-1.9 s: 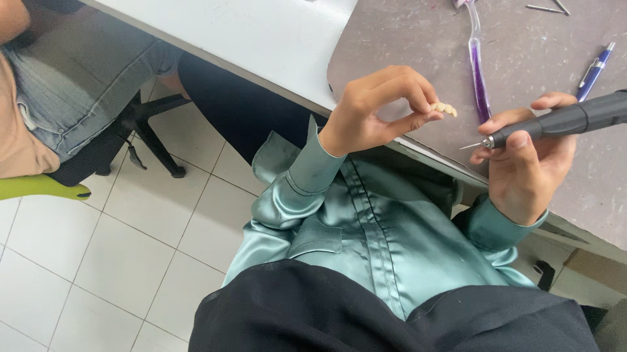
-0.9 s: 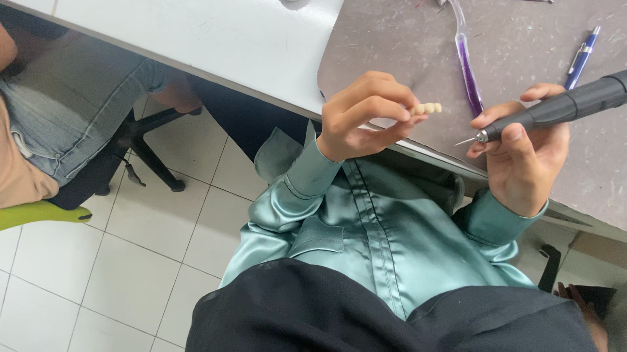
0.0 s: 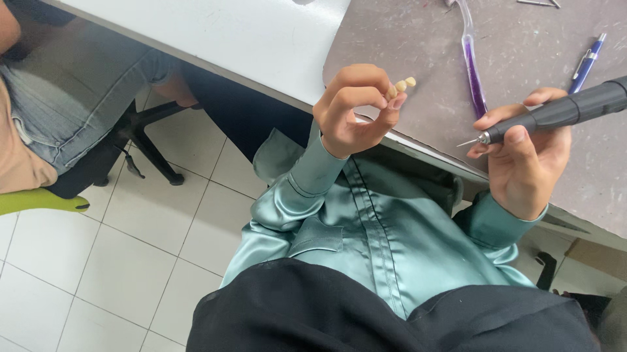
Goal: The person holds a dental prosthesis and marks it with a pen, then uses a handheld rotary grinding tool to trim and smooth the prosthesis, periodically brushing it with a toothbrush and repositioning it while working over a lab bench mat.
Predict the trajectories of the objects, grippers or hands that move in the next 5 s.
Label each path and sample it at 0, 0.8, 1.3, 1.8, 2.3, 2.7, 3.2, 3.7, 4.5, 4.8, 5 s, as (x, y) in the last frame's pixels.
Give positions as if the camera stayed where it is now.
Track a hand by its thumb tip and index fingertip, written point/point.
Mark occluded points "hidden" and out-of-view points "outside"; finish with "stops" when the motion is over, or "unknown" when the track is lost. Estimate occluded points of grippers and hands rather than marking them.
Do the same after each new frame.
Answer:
ivory dental bridge prosthesis: (401, 87) (435, 80) (441, 111) (436, 140) (434, 154) (438, 154) (430, 151) (455, 132) (482, 134) (494, 135) (496, 140)
dark gray rotary grinding handpiece: (564, 111) (570, 115) (576, 122) (573, 142) (591, 176) (553, 217) (564, 214) (547, 210) (544, 229) (557, 215) (554, 227)
left hand: (404, 93)/(381, 98) (431, 94)/(415, 93) (431, 121)/(423, 105) (429, 149)/(428, 131) (426, 159)/(430, 140) (429, 160)/(429, 143) (426, 162)/(420, 144) (455, 146)/(444, 131) (478, 140)/(471, 128) (487, 140)/(492, 125) (488, 142)/(493, 130)
right hand: (517, 126)/(530, 111) (521, 130)/(537, 109) (515, 137)/(532, 116) (505, 157)/(529, 136) (500, 173)/(549, 159) (454, 182)/(506, 174) (501, 178)/(525, 162) (516, 173)/(521, 155) (531, 191)/(537, 171) (532, 163)/(555, 146) (504, 171)/(533, 164)

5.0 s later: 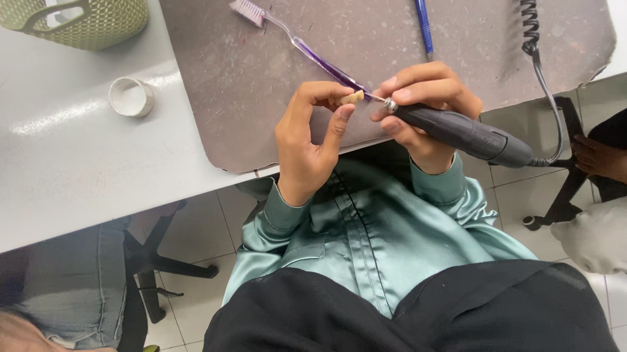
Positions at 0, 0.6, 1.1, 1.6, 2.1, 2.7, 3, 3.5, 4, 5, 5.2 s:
ivory dental bridge prosthesis: (353, 98) (356, 105) (354, 108) (352, 111) (350, 111) (349, 112) (349, 111) (351, 109) (351, 110) (335, 105) (335, 106)
dark gray rotary grinding handpiece: (462, 134) (461, 142) (459, 144) (455, 146) (451, 146) (452, 147) (452, 146) (453, 148) (454, 152) (450, 147) (448, 148)
left hand: (349, 104)/(342, 92) (358, 114)/(347, 100) (355, 114)/(350, 96) (358, 119)/(355, 97) (355, 118)/(353, 96) (354, 118)/(353, 97) (354, 116)/(353, 97) (352, 115)/(349, 96) (353, 115)/(345, 100) (336, 111)/(328, 95) (334, 112)/(328, 95)
right hand: (385, 115)/(401, 91) (385, 119)/(406, 98) (385, 122)/(403, 100) (382, 124)/(401, 102) (380, 125)/(397, 103) (380, 126)/(395, 105) (379, 125)/(395, 104) (380, 125)/(395, 108) (382, 125)/(398, 111) (390, 117)/(401, 103) (387, 117)/(401, 103)

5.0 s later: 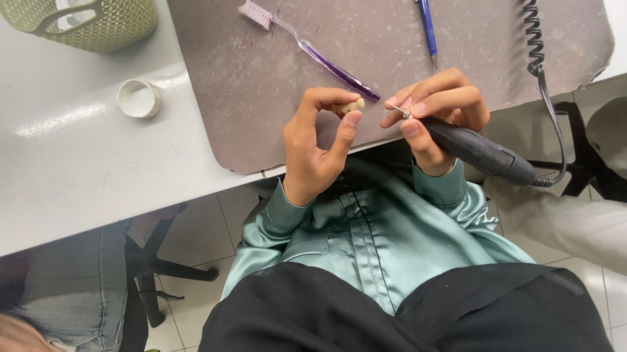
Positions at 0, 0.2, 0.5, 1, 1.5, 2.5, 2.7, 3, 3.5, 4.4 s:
ivory dental bridge prosthesis: (355, 106) (354, 107) (354, 105) (352, 105) (345, 101) (343, 92) (342, 93) (342, 91) (341, 88) (339, 103)
dark gray rotary grinding handpiece: (471, 149) (469, 149) (468, 148) (462, 149) (459, 138) (462, 127) (461, 127) (461, 126) (459, 125) (444, 133)
left hand: (355, 112)/(348, 95) (353, 112)/(348, 96) (354, 112)/(347, 96) (354, 111)/(347, 95) (348, 105)/(339, 91) (346, 97)/(335, 84) (347, 99)/(336, 84) (347, 98)/(336, 83) (346, 94)/(338, 83) (340, 106)/(337, 94)
right hand: (410, 118)/(421, 104) (407, 119)/(421, 104) (403, 118)/(418, 103) (399, 119)/(412, 105) (398, 107)/(411, 93) (401, 104)/(413, 89) (400, 105)/(411, 89) (399, 106)/(411, 90) (397, 105)/(409, 89) (381, 112)/(393, 96)

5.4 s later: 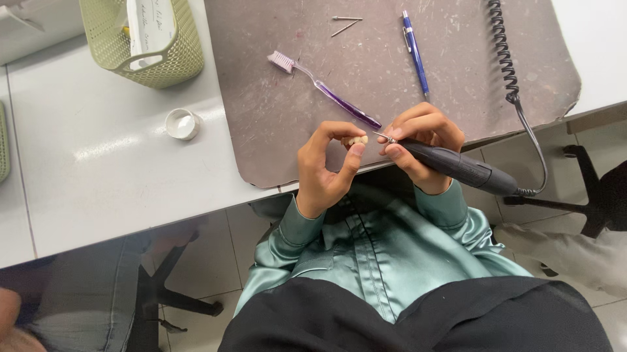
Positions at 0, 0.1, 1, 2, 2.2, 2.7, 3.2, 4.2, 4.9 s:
ivory dental bridge prosthesis: (358, 140) (355, 137) (354, 135) (354, 132) (351, 130) (345, 120) (341, 114) (341, 115) (343, 121)
dark gray rotary grinding handpiece: (456, 165) (452, 162) (442, 159) (432, 158) (434, 158) (434, 149) (439, 148) (436, 149) (418, 154)
left hand: (359, 144)/(355, 132) (357, 141)/(352, 129) (355, 137)/(352, 124) (355, 135)/(350, 123) (354, 133)/(349, 121) (347, 123)/(340, 111) (345, 119)/(339, 109) (339, 119)/(336, 108) (342, 126)/(336, 113)
right hand: (390, 143)/(400, 131) (386, 140)/(397, 127) (376, 137)/(387, 123) (370, 135)/(382, 121) (370, 134)/(382, 120) (372, 126)/(384, 113) (383, 123)/(396, 110) (384, 121)/(396, 107) (365, 132)/(379, 118)

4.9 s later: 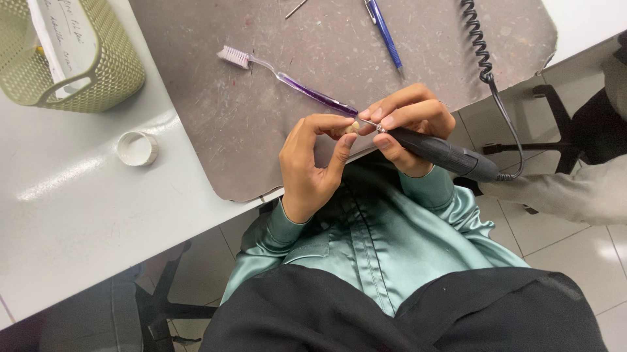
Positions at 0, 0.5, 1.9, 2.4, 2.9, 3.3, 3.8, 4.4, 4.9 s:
ivory dental bridge prosthesis: (353, 127) (345, 124) (339, 118) (342, 119) (343, 123) (341, 122) (338, 119) (341, 123) (348, 121)
dark gray rotary grinding handpiece: (440, 153) (431, 149) (427, 146) (431, 149) (430, 153) (427, 152) (425, 149) (423, 158) (425, 160)
left hand: (353, 133)/(343, 120) (346, 128)/(337, 117) (344, 122)/(331, 111) (347, 125)/(334, 113) (346, 128)/(335, 118) (345, 126)/(333, 117) (340, 123)/(331, 113) (343, 127)/(333, 117) (348, 128)/(338, 118)
right hand: (378, 136)/(391, 119) (371, 134)/(381, 117) (366, 132)/(378, 115) (362, 133)/(375, 118) (362, 135)/(375, 122) (362, 134)/(375, 119) (361, 133)/(372, 119) (362, 142)/(375, 126) (364, 134)/(376, 124)

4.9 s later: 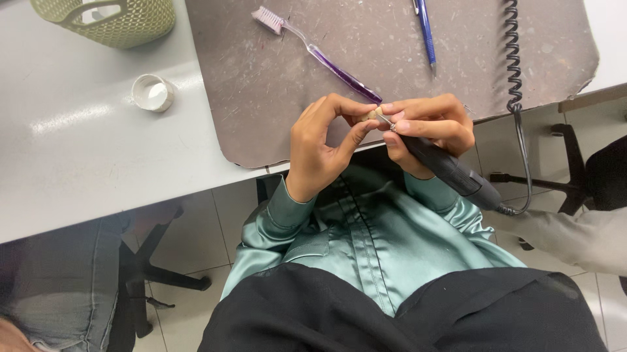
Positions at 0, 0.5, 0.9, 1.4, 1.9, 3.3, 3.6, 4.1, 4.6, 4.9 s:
right hand: (388, 131)/(404, 123) (386, 131)/(406, 125) (386, 132)/(409, 126) (385, 134)/(407, 128) (385, 135)/(406, 128) (392, 138)/(410, 134) stops

